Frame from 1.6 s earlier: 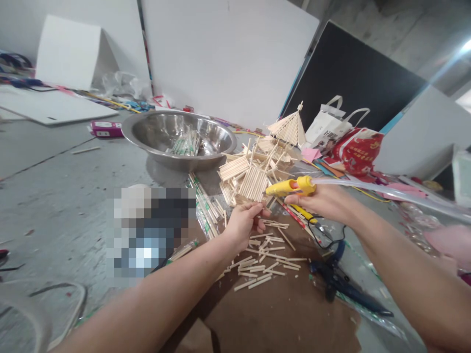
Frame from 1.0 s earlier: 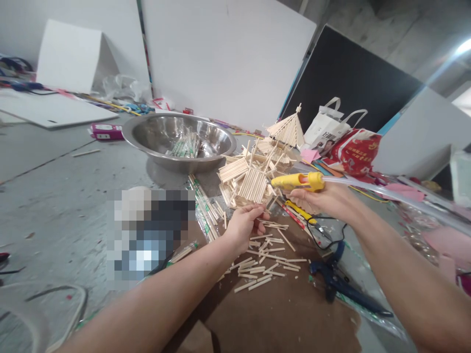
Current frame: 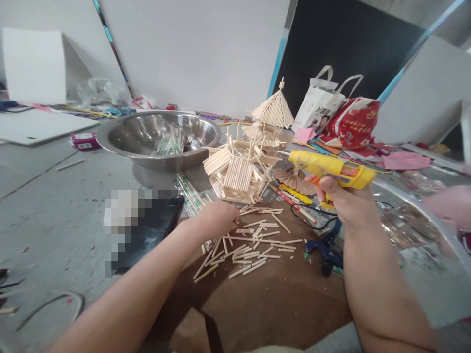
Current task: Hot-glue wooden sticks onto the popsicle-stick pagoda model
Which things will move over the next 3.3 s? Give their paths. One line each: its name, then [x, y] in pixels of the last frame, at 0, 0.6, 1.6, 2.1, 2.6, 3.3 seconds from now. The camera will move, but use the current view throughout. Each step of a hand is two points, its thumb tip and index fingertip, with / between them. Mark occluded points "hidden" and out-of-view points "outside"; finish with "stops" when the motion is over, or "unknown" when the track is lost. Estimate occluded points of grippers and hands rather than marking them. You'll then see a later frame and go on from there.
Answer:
yellow hot glue gun: [333, 171] [327, 173] [326, 173] [322, 174] [321, 174] [326, 173]
left hand: [231, 223]/[233, 227] [226, 218]/[228, 221] [256, 204]/[253, 207] [254, 198]/[251, 204] [253, 197]/[249, 202] [233, 209]/[233, 212]
right hand: [319, 177]/[313, 181] [314, 181]/[310, 181] [312, 182]/[308, 178] [309, 183]/[303, 179] [310, 185]/[304, 180] [314, 183]/[307, 179]

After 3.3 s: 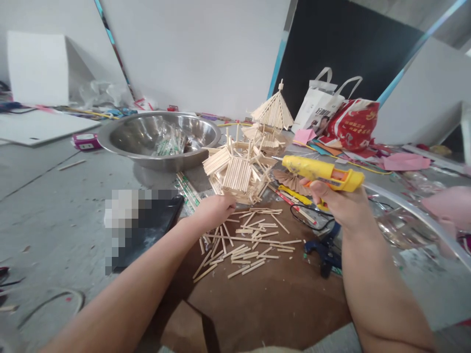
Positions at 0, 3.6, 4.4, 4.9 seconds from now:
yellow hot glue gun: [324, 174] [321, 175] [317, 175] [314, 175]
left hand: [233, 209]/[233, 212] [254, 245]/[255, 247] [256, 196]/[253, 203] [253, 193]/[249, 198]
right hand: [312, 183]/[306, 180] [309, 184]/[302, 178] [305, 185]/[300, 181] [303, 187]/[297, 182]

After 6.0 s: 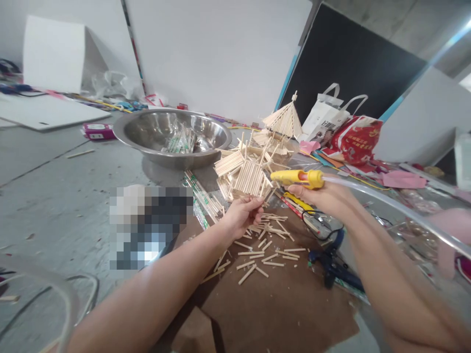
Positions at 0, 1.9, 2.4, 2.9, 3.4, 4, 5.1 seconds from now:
yellow hot glue gun: [299, 178] [297, 177] [290, 185] [290, 184] [297, 175] stops
right hand: [290, 188]/[293, 185] [289, 189]/[285, 180] [283, 196]/[280, 191] [282, 195]/[281, 191] [289, 186]/[290, 186] [286, 188]/[287, 185] [286, 187]/[287, 184]

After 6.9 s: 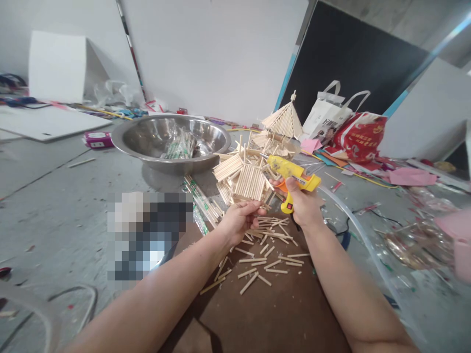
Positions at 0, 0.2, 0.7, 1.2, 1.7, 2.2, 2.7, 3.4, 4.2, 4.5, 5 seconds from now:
yellow hot glue gun: [293, 174] [293, 174] [291, 174] [291, 174] [291, 175] [293, 173] [331, 171] [325, 176] stops
short wooden stick: hidden hidden hidden hidden hidden hidden hidden hidden [240, 211] [234, 182] [235, 182]
left hand: [260, 203]/[262, 205] [261, 204]/[263, 205] [262, 203]/[264, 205] [262, 203]/[263, 205] [261, 204]/[263, 205] [264, 206]/[264, 208] [231, 221]/[233, 225] [235, 238]/[232, 236] [235, 220]/[237, 220] [236, 191]/[231, 197] [237, 189]/[234, 198]
right hand: [287, 178]/[284, 179] [286, 179]/[283, 180] [284, 179]/[282, 179] [284, 179]/[282, 179] [285, 179]/[282, 179] [287, 179]/[284, 179] [320, 177]/[310, 180] [313, 187]/[307, 187] stops

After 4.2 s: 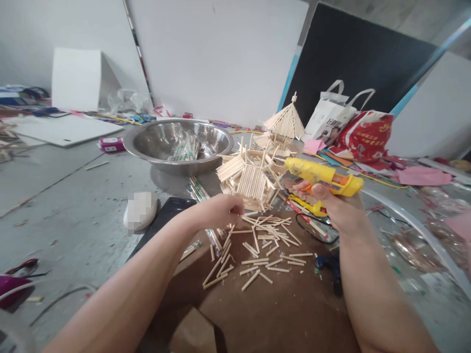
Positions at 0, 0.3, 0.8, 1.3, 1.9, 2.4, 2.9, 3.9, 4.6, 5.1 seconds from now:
yellow hot glue gun: [324, 176] [324, 176] [323, 177] [322, 177] [298, 175] [284, 172] [271, 169] [269, 170] [265, 180] [263, 179]
short wooden stick: [241, 210] [236, 182] [237, 182] [238, 182] [237, 182] [236, 183] [231, 186] stops
left hand: [237, 219]/[239, 219] [238, 191]/[233, 197] [239, 189]/[236, 197] [238, 188]/[238, 196] [237, 189]/[236, 197] [237, 189]/[235, 197] [233, 194]/[228, 203] [232, 195]/[228, 204] [227, 192]/[223, 201] [228, 192]/[226, 200]
right hand: [310, 187]/[304, 186] [311, 187]/[305, 186] [310, 187]/[304, 186] [308, 188]/[303, 186] [294, 185]/[291, 188] unknown

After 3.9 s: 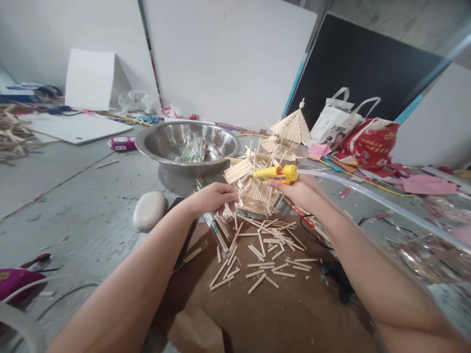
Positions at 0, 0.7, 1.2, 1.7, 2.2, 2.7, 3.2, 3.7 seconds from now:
yellow hot glue gun: [277, 174] [274, 183] [272, 182] [279, 179] stops
left hand: [241, 197]/[236, 206] [237, 194]/[231, 202] [237, 194]/[234, 201] [240, 192]/[238, 200] [244, 190]/[242, 199] stops
right hand: [271, 183]/[269, 179] [268, 194]/[268, 188] [267, 193]/[268, 188] [271, 188]/[272, 183] [274, 188]/[278, 188] [271, 186]/[272, 182] stops

